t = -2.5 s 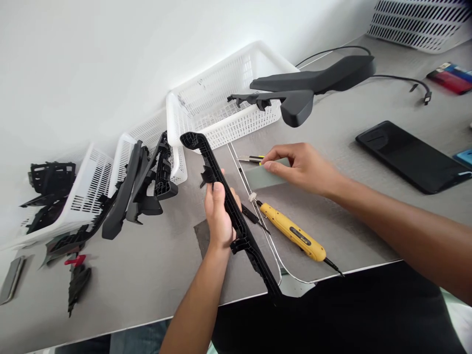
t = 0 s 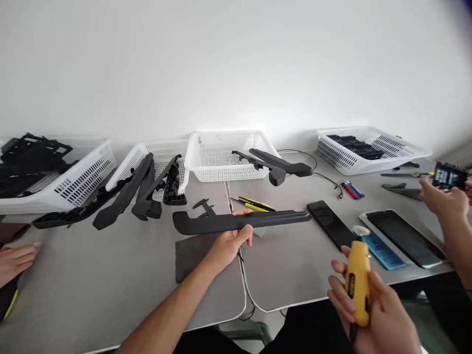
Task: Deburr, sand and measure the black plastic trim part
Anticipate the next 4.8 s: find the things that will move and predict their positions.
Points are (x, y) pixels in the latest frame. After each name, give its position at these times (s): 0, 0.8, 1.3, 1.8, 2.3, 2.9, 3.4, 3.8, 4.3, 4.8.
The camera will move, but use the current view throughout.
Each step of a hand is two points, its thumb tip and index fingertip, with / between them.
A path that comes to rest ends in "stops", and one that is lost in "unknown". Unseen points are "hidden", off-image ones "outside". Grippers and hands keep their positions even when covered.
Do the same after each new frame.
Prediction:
long black plastic trim part: (240, 220) (232, 226) (230, 227) (230, 228) stops
yellow rotary tool: (358, 282) (256, 267) (254, 265) (253, 265) (254, 264) (257, 263) (262, 260) (261, 261) (260, 261) (270, 262)
right hand: (363, 266)/(345, 256) (253, 282)/(256, 238) (248, 281)/(253, 240) (250, 281)/(251, 240) (251, 279)/(251, 239) (252, 277)/(254, 237) (257, 271)/(260, 236) stops

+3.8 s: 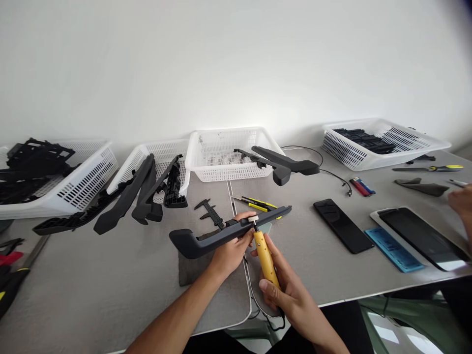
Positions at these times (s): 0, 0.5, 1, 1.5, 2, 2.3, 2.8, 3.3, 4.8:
long black plastic trim part: (231, 231) (231, 231) (232, 233) (235, 242) (237, 244) (237, 243) (237, 243) (236, 243) (231, 226)
yellow rotary tool: (266, 265) (265, 264) (275, 266) (286, 267) (286, 267) (285, 267) (285, 264) (286, 262) (289, 280)

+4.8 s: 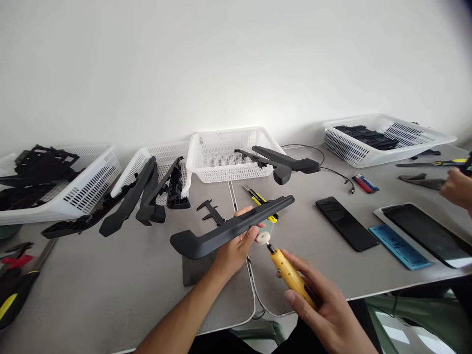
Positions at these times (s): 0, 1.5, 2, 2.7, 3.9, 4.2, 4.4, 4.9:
long black plastic trim part: (233, 226) (227, 235) stops
yellow rotary tool: (292, 278) (250, 300) (256, 294) (269, 278) (277, 275) (280, 273) (283, 268) (294, 259)
right hand: (284, 287)/(276, 254) (245, 287)/(245, 256) (249, 277)/(250, 247) (261, 261)/(263, 237) (271, 256)/(271, 234) (273, 254)/(274, 233) (276, 253)/(276, 231) (287, 241)/(290, 223)

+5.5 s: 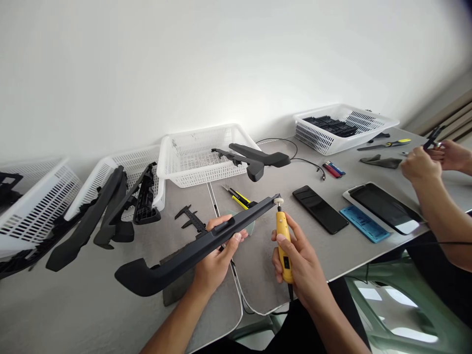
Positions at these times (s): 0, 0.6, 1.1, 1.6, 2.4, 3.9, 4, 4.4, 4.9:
long black plastic trim part: (208, 241) (210, 239) (208, 237) (206, 229) (198, 225) (224, 257) (218, 264) (234, 261) (209, 254)
yellow rotary tool: (285, 245) (259, 284) (262, 285) (264, 286) (284, 238) (299, 254) stops
grey cloth: (179, 285) (179, 285) (179, 285) (179, 285) (179, 285) hidden (228, 286) (240, 274) (215, 291)
left hand: (237, 233)/(231, 220) (237, 232)/(230, 219) (238, 230)/(230, 217) (232, 224)/(223, 213) (219, 219)/(214, 212) (219, 249)/(223, 227) (216, 251)/(222, 231) (220, 264)/(229, 245) (198, 248)/(216, 230)
right hand: (276, 231)/(281, 213) (251, 271)/(249, 239) unknown

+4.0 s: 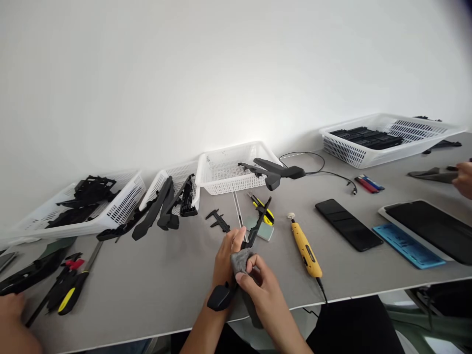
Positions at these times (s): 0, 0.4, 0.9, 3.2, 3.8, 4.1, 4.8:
long black plastic trim part: (239, 258) (252, 256) (231, 245) (219, 265) (198, 274) (224, 263) (218, 263)
grey cloth: (244, 268) (255, 262) (235, 273) (230, 310) (256, 256) (255, 261) (255, 261)
left hand: (238, 248)/(244, 230) (240, 256)/(249, 242) (223, 238)/(239, 228) (196, 262)/(220, 256) (185, 257)/(205, 256) (209, 245)/(230, 247) (208, 248)/(231, 257)
right hand: (241, 273)/(250, 276) (255, 273)/(261, 267) (236, 312)/(231, 281) (235, 334)/(224, 300) (260, 256)/(253, 239) (258, 219)/(255, 211) unknown

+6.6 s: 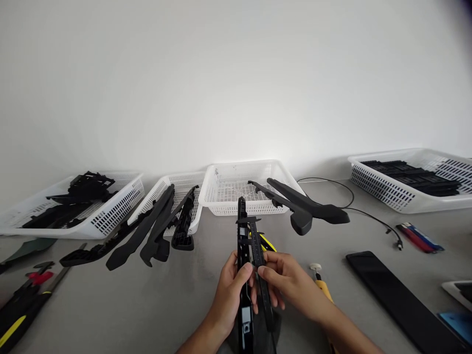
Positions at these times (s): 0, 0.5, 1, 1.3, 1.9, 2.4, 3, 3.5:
black caliper: (259, 259) (256, 259) (262, 257) (261, 257) (263, 256) (264, 256) (269, 252) (275, 242)
left hand: (253, 260)/(250, 269) (248, 259)/(247, 269) (248, 258)/(246, 270) (249, 259)/(247, 270) (249, 261)/(248, 269) (250, 262)/(250, 268) (245, 263)/(250, 270) (239, 249)/(242, 256)
right hand: (251, 267)/(255, 277) (249, 278)/(253, 274) (249, 277)/(250, 273) (250, 281)/(246, 268) (251, 266)/(252, 276) (251, 266)/(255, 279) (255, 257)/(260, 272) (266, 252)/(275, 263)

